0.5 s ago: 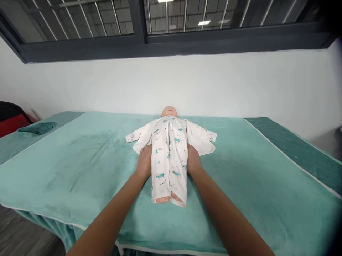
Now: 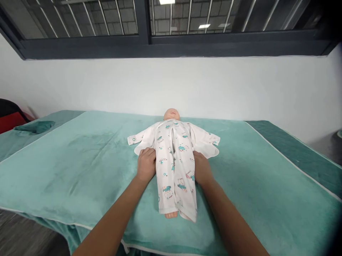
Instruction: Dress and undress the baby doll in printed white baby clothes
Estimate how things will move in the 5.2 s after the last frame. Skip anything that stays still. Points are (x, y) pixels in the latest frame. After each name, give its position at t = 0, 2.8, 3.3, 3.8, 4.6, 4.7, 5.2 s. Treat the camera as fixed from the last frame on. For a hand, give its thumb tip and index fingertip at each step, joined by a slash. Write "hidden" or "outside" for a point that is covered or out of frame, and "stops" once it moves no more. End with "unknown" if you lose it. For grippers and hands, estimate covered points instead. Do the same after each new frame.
printed white baby shirt: (190, 133) (184, 137) (183, 138) (182, 137) (175, 138) stops
printed white baby pants: (175, 171) (170, 180) stops
baby doll: (174, 142) (172, 149) stops
left hand: (156, 155)/(157, 162) (139, 155)/(143, 151) (140, 154)/(143, 151) (141, 153)/(140, 147) stops

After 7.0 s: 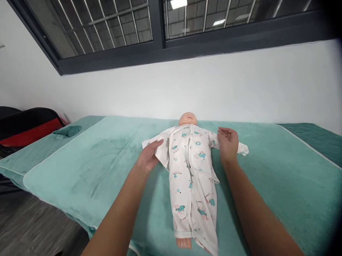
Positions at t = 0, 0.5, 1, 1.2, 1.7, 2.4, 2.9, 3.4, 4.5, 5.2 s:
left hand: (167, 140)/(170, 141) (178, 165)/(182, 148) (170, 174)/(171, 176) (168, 158)/(169, 165) (184, 123)/(187, 122) (189, 119)/(190, 120) (190, 119)/(190, 121) (191, 120)/(189, 121) (190, 121)/(188, 119) (189, 124)/(188, 119)
right hand: (220, 134)/(223, 130) (209, 134)/(209, 132) (204, 136)/(203, 134) (204, 135)/(202, 133) (189, 125)/(192, 130) (192, 120)/(191, 124) (193, 119)/(191, 122) (191, 121)/(189, 124) (187, 126)/(187, 123) (192, 123)/(190, 123)

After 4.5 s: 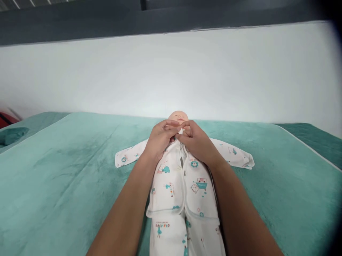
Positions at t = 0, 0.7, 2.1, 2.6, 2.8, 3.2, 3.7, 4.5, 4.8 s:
left hand: (183, 129)/(180, 125) (182, 133)/(181, 124) (173, 133)/(183, 132) (173, 137)/(179, 135) (175, 138)/(176, 146) (179, 152)/(176, 155) (177, 144)/(177, 148) (180, 143)/(178, 146) (181, 146)/(180, 146)
right hand: (179, 135)/(179, 131) (186, 130)/(182, 130) unknown

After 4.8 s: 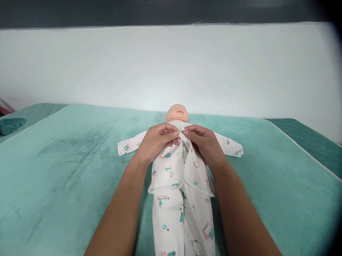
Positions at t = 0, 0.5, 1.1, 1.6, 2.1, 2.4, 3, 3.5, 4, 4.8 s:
left hand: (181, 134)/(179, 134) (179, 133)/(176, 131) (180, 139)/(175, 133) (177, 157)/(175, 160) (178, 154)/(179, 157) (177, 159)/(177, 159) (185, 153)/(183, 155) (185, 155)/(180, 151) (186, 154)/(180, 150) (184, 161)/(177, 155)
right hand: (185, 131)/(183, 134) (183, 135)/(181, 134) (187, 130)/(186, 129) (177, 163)/(191, 170) (181, 165)/(191, 170) (179, 160)/(190, 163) (184, 147)/(191, 158) (183, 149)/(190, 162) (183, 159)/(186, 158) (182, 155)/(183, 155)

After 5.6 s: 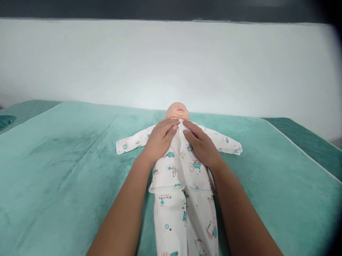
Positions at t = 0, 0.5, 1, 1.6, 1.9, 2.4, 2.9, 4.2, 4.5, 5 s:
printed white baby shirt: (181, 154) (181, 154) (181, 154) (183, 157) (185, 159) (192, 171) hidden hidden hidden hidden
printed white baby pants: (185, 223) (185, 223) (185, 223) (185, 223) (185, 223) (185, 223) (185, 223) (185, 223) (184, 223) (181, 231)
left hand: (177, 127)/(184, 124) (176, 128)/(182, 122) (160, 132)/(163, 125) (116, 148)/(119, 134) (112, 145)/(115, 133) (108, 144)/(109, 131) (112, 148)/(106, 140) (106, 162)/(105, 154) stops
right hand: (186, 131)/(180, 122) (184, 129)/(178, 120) (197, 129)/(193, 124) (235, 148)/(237, 142) (241, 145)/(237, 138) (239, 147)/(234, 136) (217, 201)/(213, 193) outside outside outside

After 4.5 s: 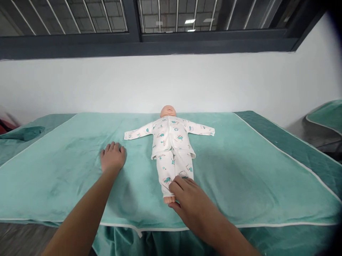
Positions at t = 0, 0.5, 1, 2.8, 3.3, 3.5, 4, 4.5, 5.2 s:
crumpled bundle of white baby clothes: hidden hidden hidden hidden hidden hidden (164, 183) (179, 166) (235, 134)
right hand: (170, 199)/(171, 199) (182, 204)/(176, 200) (194, 197)/(194, 199) unknown

